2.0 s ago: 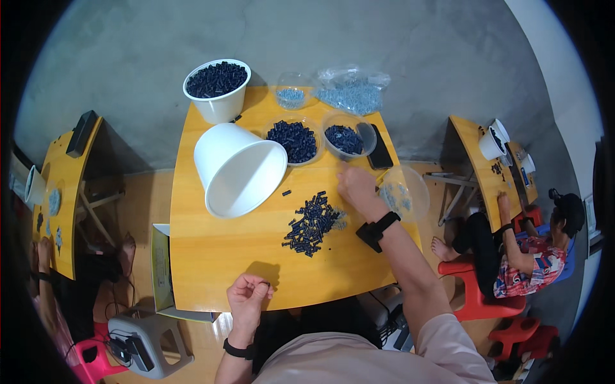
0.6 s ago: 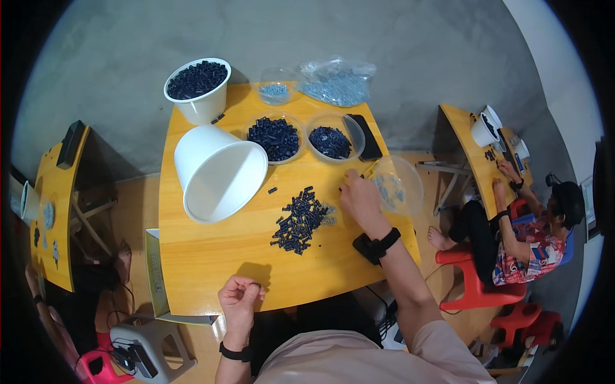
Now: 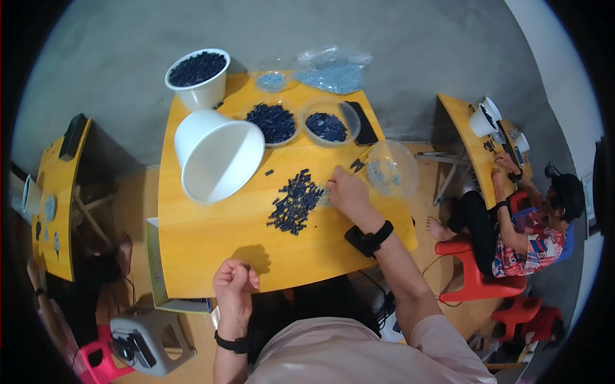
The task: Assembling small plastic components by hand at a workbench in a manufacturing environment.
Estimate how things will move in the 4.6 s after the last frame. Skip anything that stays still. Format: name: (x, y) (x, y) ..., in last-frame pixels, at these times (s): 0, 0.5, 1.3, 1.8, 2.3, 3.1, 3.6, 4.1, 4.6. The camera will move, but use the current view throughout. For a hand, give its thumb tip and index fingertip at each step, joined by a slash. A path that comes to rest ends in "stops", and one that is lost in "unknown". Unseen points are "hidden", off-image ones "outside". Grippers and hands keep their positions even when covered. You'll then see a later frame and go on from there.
dark plastic sleeve: (246, 266) (258, 278) (279, 278) (276, 278) (264, 293) (269, 284) (275, 276) (273, 269) (279, 276)
small dark plastic plunger: hidden hidden hidden (299, 263) (318, 259) (346, 251) hidden hidden hidden
left hand: (243, 265)/(245, 265) (250, 278)/(256, 270) (269, 275)/(279, 276) (267, 275)/(277, 277) (255, 293)/(266, 290) (260, 283)/(267, 282) (265, 273)/(273, 275) (265, 267)/(273, 270) (270, 273)/(278, 274)
right hand: (331, 183)/(337, 180) (314, 200)/(320, 196) (316, 250)/(304, 243) (299, 266)/(287, 257) (311, 285)/(305, 281) (346, 243)/(345, 246) (326, 216)/(320, 212) (327, 213)/(327, 215) (302, 273)/(305, 272)

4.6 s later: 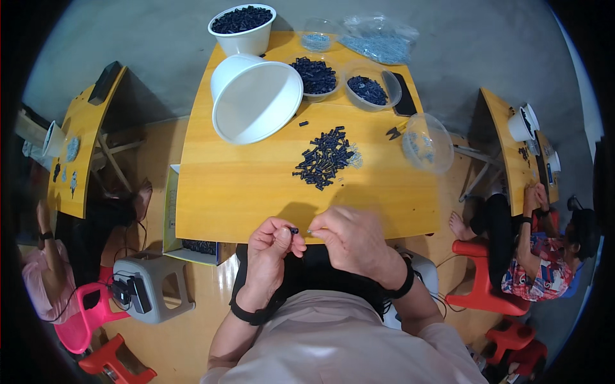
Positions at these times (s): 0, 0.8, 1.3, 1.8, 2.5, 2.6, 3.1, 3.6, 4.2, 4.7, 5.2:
dark plastic sleeve: (293, 230) (297, 269) (296, 249) (301, 230) (301, 242) (294, 233) (276, 233) (288, 250) (303, 276) (308, 284) (299, 259)
small dark plastic plunger: hidden hidden hidden hidden hidden hidden (314, 226) (305, 252) (312, 277) hidden hidden
left hand: (284, 225)/(292, 228) (289, 268)/(294, 268) (295, 251)/(295, 251) (301, 231)/(302, 230) (302, 243)/(303, 242) (292, 233)/(294, 233) (274, 232)/(276, 232) (286, 250)/(288, 249) (299, 272)/(302, 273) (305, 281)/(306, 285) (293, 256)/(296, 257)
right hand: (317, 230)/(322, 229) (310, 269)/(309, 270) (305, 252)/(303, 249) (325, 231)/(320, 223) (307, 240)/(308, 242) (316, 226)/(314, 226) (313, 227)/(302, 215) (305, 258)/(304, 248) (309, 284)/(318, 275) (318, 284)/(321, 287) (306, 261)/(307, 261)

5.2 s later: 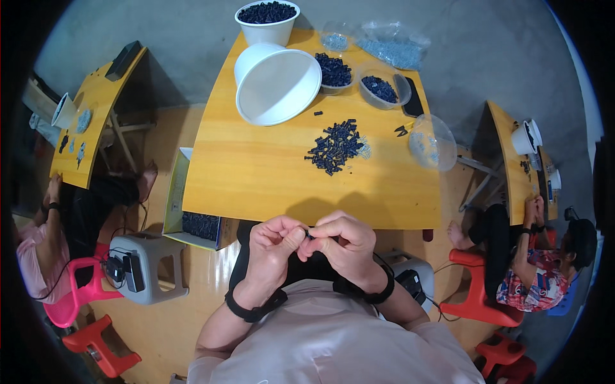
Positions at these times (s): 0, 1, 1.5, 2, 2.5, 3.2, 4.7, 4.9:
dark plastic sleeve: hidden hidden hidden hidden hidden hidden (335, 179) (312, 206)
left hand: (302, 229)/(304, 232) (308, 216)/(311, 211) (313, 214)/(313, 216) (311, 217)/(310, 219) (267, 240)/(271, 236) (191, 222)/(190, 219) (304, 199)/(305, 188) (310, 210)/(308, 194)
right hand: (313, 237)/(315, 235) (315, 210)/(324, 213) (317, 213)/(327, 216) (321, 217)/(326, 220) (266, 251)/(257, 227) (332, 206)/(333, 196) (343, 182)/(342, 177) (317, 208)/(317, 206)

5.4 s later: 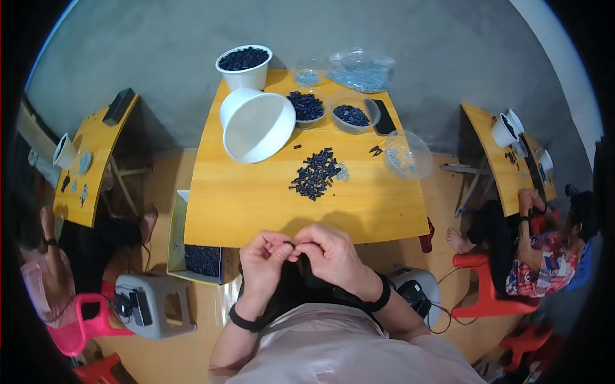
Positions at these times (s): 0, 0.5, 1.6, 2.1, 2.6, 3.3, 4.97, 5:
dark plastic sleeve: (289, 245) (276, 236) (304, 250) (305, 251) (301, 249) (257, 227) (237, 242) (235, 242)
left hand: (290, 244)/(286, 239) (271, 236)/(270, 231) (307, 250)/(307, 247) (307, 255)/(307, 250) (301, 252)/(299, 250) (255, 227)/(256, 227) (235, 243)/(240, 239) (234, 244)/(238, 239)
right hand: (305, 246)/(304, 244) (308, 237)/(302, 232) (314, 246)/(313, 243) (318, 249)/(314, 245) (311, 254)/(306, 246) (314, 242)/(315, 239) (340, 189)/(339, 182) (338, 189)/(338, 183)

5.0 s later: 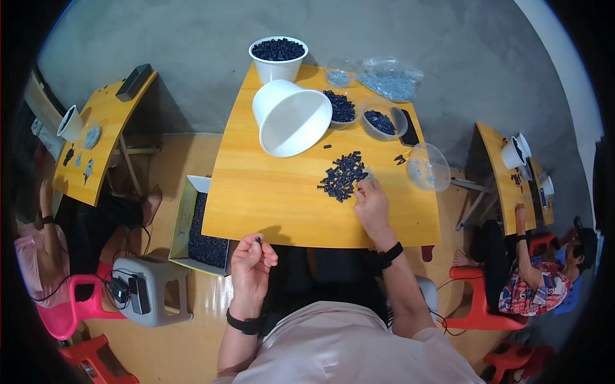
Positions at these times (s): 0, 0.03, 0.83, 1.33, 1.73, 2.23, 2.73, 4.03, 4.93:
dark plastic sleeve: (258, 240) (255, 240) (222, 268) (281, 201) (314, 216) (316, 228) (306, 231) (300, 224) (296, 209)
small dark plastic plunger: hidden hidden hidden hidden (364, 200) (339, 218) hidden hidden hidden
left hand: (256, 242)/(260, 237) (254, 242)/(258, 237) (221, 278)/(223, 263) (280, 213)/(282, 193) (311, 216)/(316, 213) (314, 226)/(316, 226) (305, 233)/(307, 232) (300, 223)/(299, 224) (296, 209)/(295, 209)
right hand: (359, 194)/(360, 187) (358, 194)/(358, 188) (363, 197)/(368, 190) (358, 195)/(361, 192) (365, 203)/(364, 200) (343, 217)/(340, 215) (356, 217)/(355, 215) (372, 194)/(373, 190) (360, 189)/(359, 187)

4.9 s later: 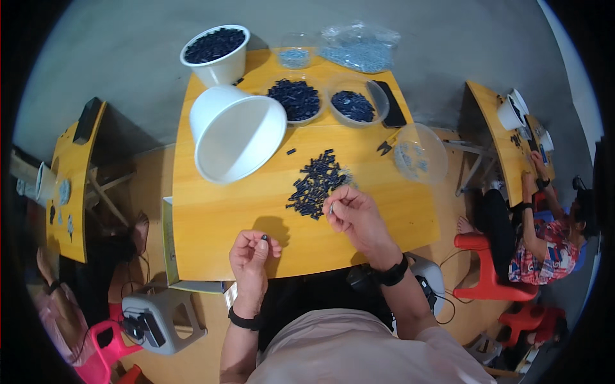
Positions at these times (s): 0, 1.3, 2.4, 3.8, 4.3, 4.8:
tangled tiny metal springs: (332, 208) (311, 265) (312, 250) stops
left hand: (264, 239)/(264, 238) (301, 261)/(307, 273) (306, 247)/(310, 255) (302, 242)/(305, 251) (311, 246)/(310, 247) (310, 245)/(313, 251)
right hand: (335, 201)/(334, 199) (315, 264)/(316, 263) (317, 246)/(324, 251) (315, 246)/(319, 246) (319, 243)/(324, 244) (320, 246)/(325, 247)

